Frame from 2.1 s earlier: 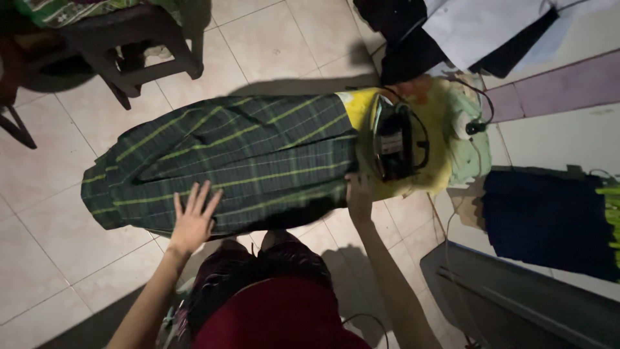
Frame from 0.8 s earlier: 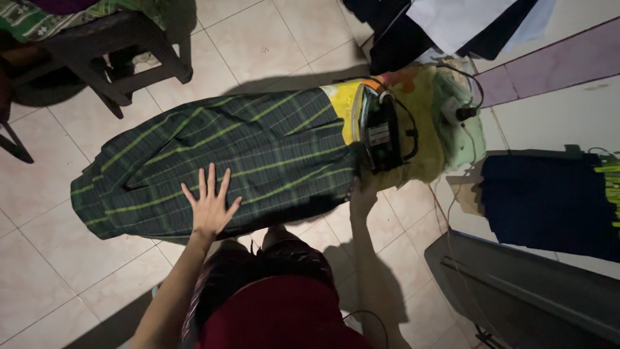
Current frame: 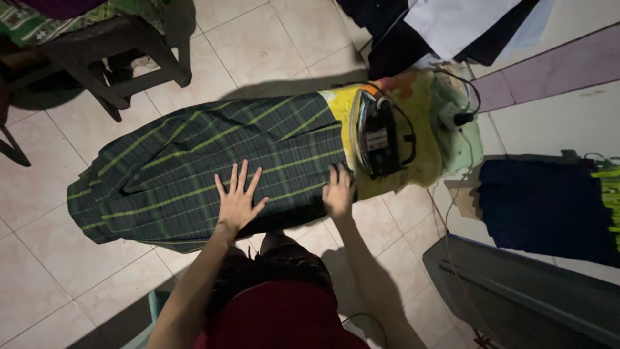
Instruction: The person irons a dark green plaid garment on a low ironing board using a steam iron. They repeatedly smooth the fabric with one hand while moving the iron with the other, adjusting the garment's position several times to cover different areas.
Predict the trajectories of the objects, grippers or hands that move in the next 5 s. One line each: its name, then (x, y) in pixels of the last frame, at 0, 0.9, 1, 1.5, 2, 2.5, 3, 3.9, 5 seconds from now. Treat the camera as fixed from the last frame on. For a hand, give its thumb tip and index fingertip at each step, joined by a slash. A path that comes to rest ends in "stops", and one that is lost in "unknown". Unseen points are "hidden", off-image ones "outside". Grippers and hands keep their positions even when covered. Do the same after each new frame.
black and silver corded iron: (382, 136) (382, 136) (382, 136) (367, 145) (295, 185) (301, 168) (315, 166) (329, 162) (290, 187)
left hand: (268, 199)/(259, 168) (267, 199)/(253, 162) (267, 197)/(253, 161) (252, 200)/(233, 167) (233, 205)/(215, 176) (233, 202)/(213, 173) (234, 201)/(214, 172) (233, 203)/(213, 175) (210, 201)/(195, 178)
right hand: (327, 181)/(332, 162) (340, 119)/(340, 106) (357, 110)/(370, 97) (376, 119)/(378, 119) (279, 173)/(298, 179) (295, 149)/(311, 161) (316, 151)/(328, 149) (334, 140)/(346, 154) (291, 181)/(307, 180)

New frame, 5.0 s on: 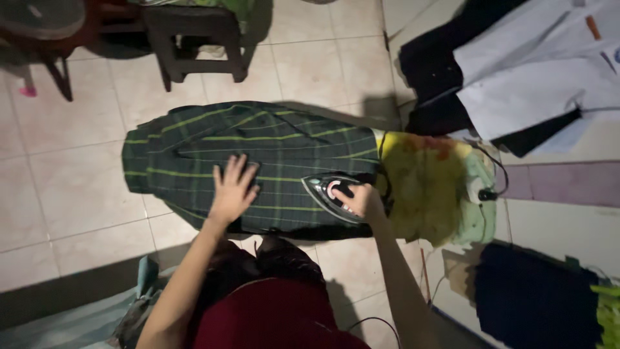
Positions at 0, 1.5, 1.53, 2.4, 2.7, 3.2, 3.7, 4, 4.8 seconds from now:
dark green plaid garment: (254, 170) (265, 176) (265, 175) (267, 174) (267, 174) (267, 178) (266, 178) stops
black and silver corded iron: (339, 197) (206, 184) (204, 184) (195, 186) (196, 199) (207, 199) (221, 188) (303, 191) (224, 200)
left hand: (256, 188)/(251, 164) (132, 182)/(136, 185) (132, 182)/(136, 185) (138, 182)/(141, 185) (135, 183)/(140, 185) (132, 186)/(139, 189) stops
right hand: (336, 193)/(347, 197) (180, 183)/(212, 184) (179, 186)/(211, 185) (168, 186)/(203, 185) (175, 209)/(207, 199) (183, 205)/(214, 197) (201, 182)/(230, 183) (300, 185)/(307, 184) (204, 211)/(232, 203)

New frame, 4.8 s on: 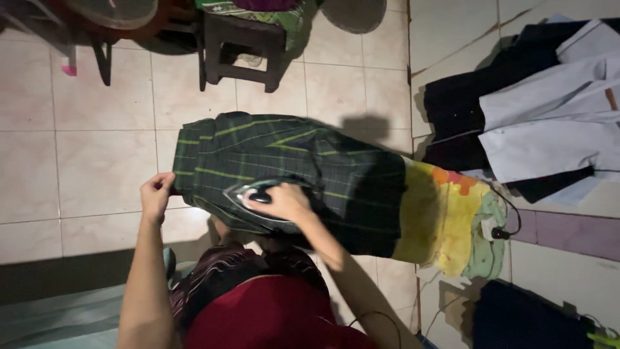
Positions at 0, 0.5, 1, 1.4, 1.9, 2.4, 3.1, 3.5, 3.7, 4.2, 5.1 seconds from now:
dark green plaid garment: (289, 181) (291, 182) (291, 178) (289, 177) (288, 176) (293, 176) (312, 172) (289, 178) (293, 174) (316, 176) (301, 178)
black and silver corded iron: (262, 199) (237, 175) (343, 204) (397, 214) (375, 217) (426, 210) (446, 213) stops
left hand: (172, 174)/(175, 175) (177, 173)/(179, 173) (180, 169)/(182, 171) (180, 169)/(181, 170) (183, 165)/(183, 168) (181, 163)/(182, 165) (246, 173)/(240, 164) (197, 208)/(199, 213) (193, 181)/(197, 181) (251, 147)/(239, 139) (197, 147)/(201, 149)
right hand: (249, 206)/(271, 202) (220, 168)/(243, 177) (348, 184)/(355, 198) (416, 192)/(417, 192) (376, 213)/(384, 213) (439, 188)/(441, 196) (394, 181)/(393, 171) (381, 235)/(382, 234) (382, 211)/(386, 214) (413, 154)/(414, 159) (380, 236)/(383, 224)

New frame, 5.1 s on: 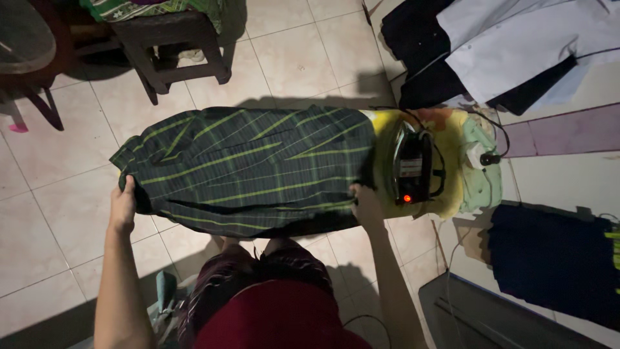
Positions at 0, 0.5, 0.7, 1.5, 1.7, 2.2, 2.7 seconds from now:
black and silver corded iron: (414, 165) (414, 165) (408, 161) (291, 186) (253, 187) (212, 194) (343, 179)
left hand: (130, 175)/(140, 176) (130, 179)/(137, 176) (140, 186)/(141, 191) (134, 190)/(142, 193) stops
right hand: (353, 203)/(351, 191) (413, 154)/(430, 145) (423, 129)/(438, 122) (276, 203)/(294, 173) (230, 200)/(256, 176) (183, 206)/(213, 184) (327, 165)/(341, 162)

